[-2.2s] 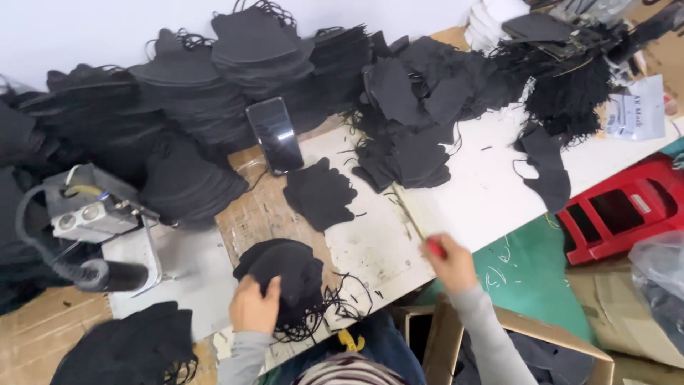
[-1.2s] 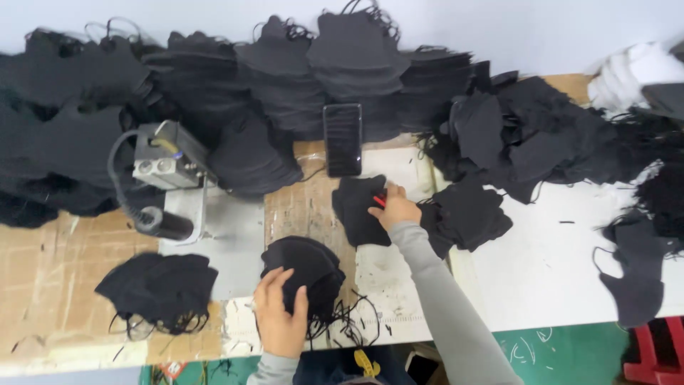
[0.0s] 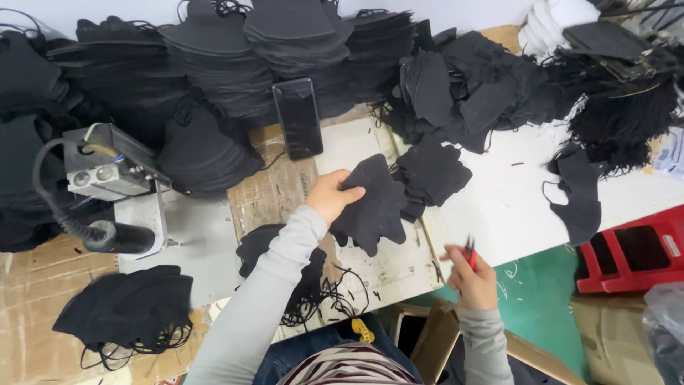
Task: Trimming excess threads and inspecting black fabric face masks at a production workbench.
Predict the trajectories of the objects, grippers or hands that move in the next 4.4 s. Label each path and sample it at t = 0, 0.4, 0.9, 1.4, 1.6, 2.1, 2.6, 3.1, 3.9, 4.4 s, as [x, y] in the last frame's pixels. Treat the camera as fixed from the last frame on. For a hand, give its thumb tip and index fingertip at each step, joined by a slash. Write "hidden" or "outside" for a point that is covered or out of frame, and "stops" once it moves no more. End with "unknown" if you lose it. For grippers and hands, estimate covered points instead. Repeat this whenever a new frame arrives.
red thread snips: [471, 255] [428, 209] [426, 213] [436, 233] [401, 182] [339, 165] [494, 224] [463, 234] [413, 252] [393, 278]
black face mask: [371, 198] [350, 194] [358, 192] [342, 189] [290, 246] [275, 259] [275, 259] [275, 259] [275, 259] hidden
black face mask: hidden hidden hidden hidden [336, 188] [325, 191] [456, 222] [424, 221] [365, 220] [318, 223]
left hand: [363, 192]/[363, 184] [339, 183]/[339, 177] [347, 185]/[348, 182] [318, 172]/[319, 165] [281, 244]/[276, 232] [263, 250]/[235, 230] [381, 279]/[388, 285] [366, 346]/[366, 324] [345, 228]/[366, 226] [301, 237]/[305, 230]
right hand: [454, 253]/[446, 250] [411, 213]/[412, 215] [412, 212]/[407, 209] [417, 241]/[408, 241] [382, 188]/[382, 184] [335, 181]/[341, 174] [471, 227]/[478, 229] unknown

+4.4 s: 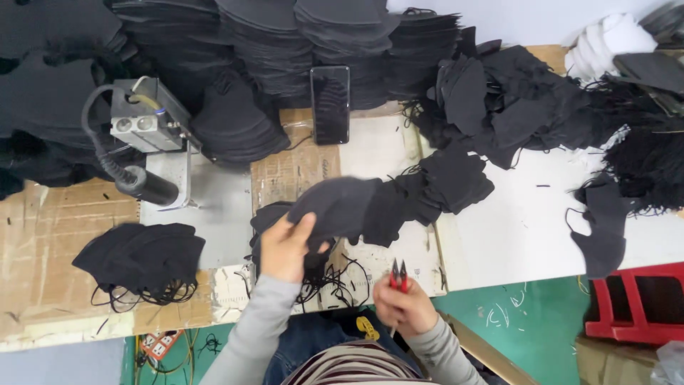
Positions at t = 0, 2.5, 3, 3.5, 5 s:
red thread snips: [399, 280] hidden hidden [455, 271] [455, 271]
stack of black masks: [289, 244] hidden hidden [332, 254] [253, 122]

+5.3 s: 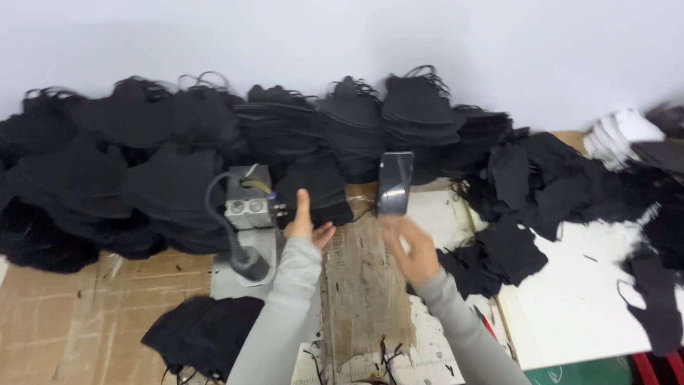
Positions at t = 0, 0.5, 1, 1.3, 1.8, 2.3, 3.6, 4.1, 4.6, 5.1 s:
black face mask: hidden [455, 297] [451, 290] [460, 279] [401, 308] [369, 325] hidden hidden hidden hidden
black face mask: hidden hidden hidden hidden [454, 288] [451, 296] hidden hidden hidden [389, 336]
left hand: [304, 194]/[313, 220] [402, 350]/[400, 321] [445, 303]/[432, 278] [441, 282]/[435, 273] [385, 304]/[377, 297] [426, 309]/[418, 300] unknown
right hand: [383, 242]/[379, 226] outside [485, 352]/[496, 343] [507, 337]/[515, 328] [461, 364]/[451, 355] [467, 329]/[467, 320] unknown

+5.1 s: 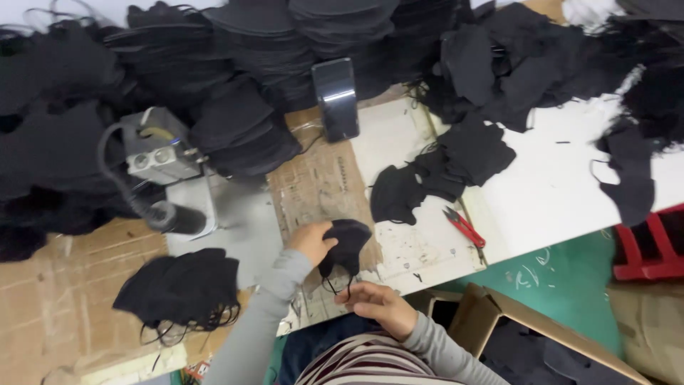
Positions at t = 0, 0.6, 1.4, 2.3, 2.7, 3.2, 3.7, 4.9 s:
black face mask: [344, 245] [332, 255] [306, 257] stops
black face mask: [395, 195] [380, 199] [365, 208] [415, 242] [425, 210] [431, 220] [435, 205] [401, 187]
left hand: [336, 240]/[331, 227] [324, 260]/[327, 254] [366, 259]/[343, 208] [384, 222]/[383, 215] [398, 242]/[402, 230] [409, 216]/[415, 209] [403, 204]/[408, 197] [363, 178]/[375, 172]
right hand: [356, 308]/[342, 295] [389, 217]/[387, 206] [421, 178]/[413, 179] [464, 226]/[444, 216] [457, 215]/[452, 211] [451, 214]/[449, 198] [449, 213]/[430, 195] [460, 244]/[442, 222]

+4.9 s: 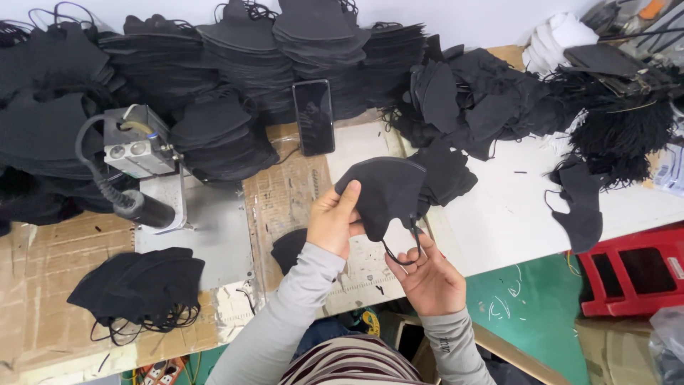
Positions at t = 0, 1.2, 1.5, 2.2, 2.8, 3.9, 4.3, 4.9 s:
red thread snips: [424, 244] [424, 244] [424, 244] [424, 244] [424, 244] [425, 231] [402, 215] [413, 241]
loose pile of black masks: [445, 173] [445, 173] [445, 173] [445, 173] [445, 173] [445, 173] [423, 178] [426, 188]
black face mask: [385, 191] [114, 296] [143, 280] [120, 286] [120, 286] hidden hidden hidden
black face mask: [358, 199] [358, 199] [367, 210] [347, 227] [315, 218] [158, 271] [150, 284] [150, 284]
left hand: [354, 185]/[365, 182] [143, 284]/[116, 280] [170, 286]/[168, 276] [325, 237]/[334, 222] [290, 220]/[295, 217] [170, 285]/[150, 283] [221, 277]/[217, 269] [350, 197]/[347, 179]
right hand: [435, 256]/[421, 234] [322, 298]/[315, 294] [386, 234]/[386, 226] [389, 238]/[372, 212] [367, 293]/[364, 292] [414, 230]/[424, 220] [401, 213]/[404, 210] [401, 236]/[402, 226]

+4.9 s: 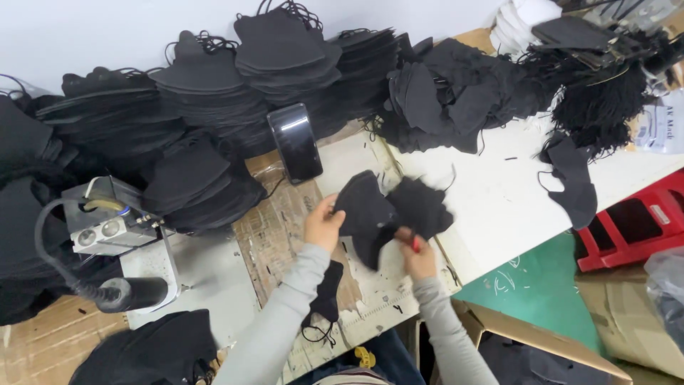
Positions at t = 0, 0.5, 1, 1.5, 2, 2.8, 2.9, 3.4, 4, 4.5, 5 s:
red thread snips: [416, 243] [439, 209] [470, 212] [409, 309] [405, 355] outside outside [463, 370] [431, 257] [420, 256] [454, 310]
black face mask: [363, 203] [390, 223] [397, 220] [390, 242] [404, 269] [422, 279] [417, 270] [408, 273] [307, 281] [292, 287] [292, 287]
black face mask: hidden hidden hidden [373, 253] [373, 253] [373, 253] [373, 253] [373, 253] [373, 253] [370, 269] [374, 310]
left hand: [346, 213]/[339, 195] [371, 214]/[374, 193] [386, 222]/[387, 217] [387, 245]/[391, 239] [397, 285]/[399, 272] [411, 298]/[414, 273] [403, 290]/[407, 260] [392, 282]/[401, 255] [294, 283]/[271, 270] [356, 263]/[346, 272] [375, 256]/[375, 261]
right hand: [404, 243]/[403, 232] [414, 212]/[417, 205] [449, 212]/[445, 209] [403, 301]/[405, 276] [402, 328]/[408, 307] [429, 369]/[427, 345] [450, 368]/[446, 342] [443, 340]/[448, 312] [415, 250]/[426, 244] [405, 251]/[412, 251] [451, 300]/[438, 283]

